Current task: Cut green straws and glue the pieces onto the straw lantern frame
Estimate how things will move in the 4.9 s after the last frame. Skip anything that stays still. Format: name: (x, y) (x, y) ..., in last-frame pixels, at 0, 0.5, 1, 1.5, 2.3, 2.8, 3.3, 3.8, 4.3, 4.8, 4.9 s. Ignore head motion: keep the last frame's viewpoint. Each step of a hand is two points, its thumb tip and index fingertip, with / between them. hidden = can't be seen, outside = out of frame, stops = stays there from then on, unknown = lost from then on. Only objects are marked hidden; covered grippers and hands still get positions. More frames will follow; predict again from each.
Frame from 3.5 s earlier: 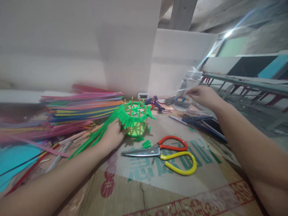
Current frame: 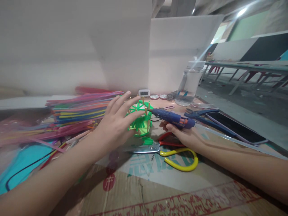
blue hot glue gun: (173, 118) (173, 118) (185, 110) (176, 116) (174, 115) (174, 115) (174, 116) (173, 117) (172, 118) (173, 116) (173, 115)
left hand: (136, 127)/(144, 115) (144, 128)/(144, 117) (119, 125)/(120, 127) (132, 131)/(131, 134) (132, 129)/(132, 131) stops
right hand: (165, 124)/(162, 125) (165, 125)/(162, 125) (175, 118)/(169, 119) (168, 125)/(169, 128) (166, 122)/(176, 129) (165, 123)/(164, 122) (164, 125)/(162, 121) (164, 125)/(161, 119) (162, 128)/(159, 119) (164, 124)/(161, 119) (164, 124)/(162, 119)

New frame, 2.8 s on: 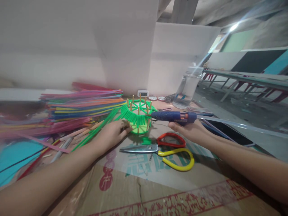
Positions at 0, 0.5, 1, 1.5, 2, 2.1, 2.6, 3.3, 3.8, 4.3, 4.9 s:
blue hot glue gun: (174, 116) (173, 117) (173, 118) (172, 119) (173, 117) (173, 117) (174, 117) (174, 119) (175, 118) (166, 95) (155, 99)
green straw lantern frame: (139, 116) (139, 117) (139, 116) (139, 116) (139, 116) (138, 116) (138, 116) (138, 116) (138, 116) (134, 112) (134, 113)
right hand: (165, 124)/(163, 122) (164, 125)/(161, 121) (163, 126)/(161, 120) (163, 128)/(159, 120) (164, 125)/(161, 119) (164, 124)/(161, 120) (164, 124)/(162, 120) (163, 127)/(161, 122) (167, 125)/(171, 126) (163, 100)/(163, 102) (156, 108)/(158, 104)

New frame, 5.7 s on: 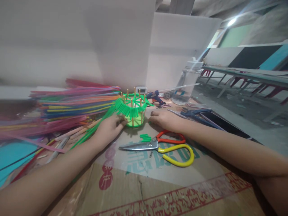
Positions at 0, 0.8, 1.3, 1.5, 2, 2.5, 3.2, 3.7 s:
short green straw piece: (149, 120) (150, 111) (147, 109) (146, 111) (145, 111) stops
right hand: (153, 121)/(148, 122) (149, 115)/(151, 120) (148, 111)/(148, 119) (145, 112)/(147, 120) (144, 113)/(146, 121) (142, 113)/(145, 123) (143, 112)/(146, 122) (140, 115)/(144, 122)

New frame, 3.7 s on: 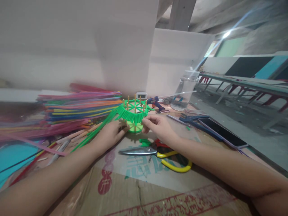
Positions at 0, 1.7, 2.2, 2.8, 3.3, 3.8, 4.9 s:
left hand: (129, 128)/(128, 130) (123, 128)/(125, 127) (122, 127)/(127, 127) (119, 124)/(124, 124) (133, 139)/(128, 144) (132, 127)/(132, 128) (127, 129)/(123, 133)

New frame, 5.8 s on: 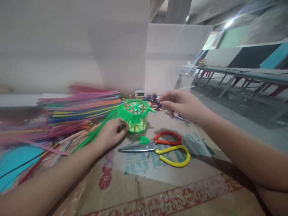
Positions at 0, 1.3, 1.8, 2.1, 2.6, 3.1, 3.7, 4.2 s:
right hand: (161, 103)/(158, 103) outside/(117, 154) (168, 103)/(161, 111) (155, 121)/(153, 122) (149, 122)/(145, 122) stops

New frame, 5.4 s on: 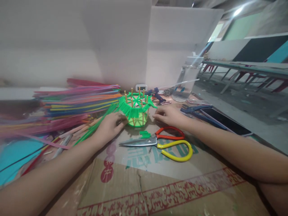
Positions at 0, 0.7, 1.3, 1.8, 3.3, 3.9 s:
right hand: (153, 115)/(156, 119) (165, 117)/(170, 120) (148, 121)/(146, 113) (146, 119)/(141, 109) (163, 106)/(164, 104) (151, 99)/(153, 98)

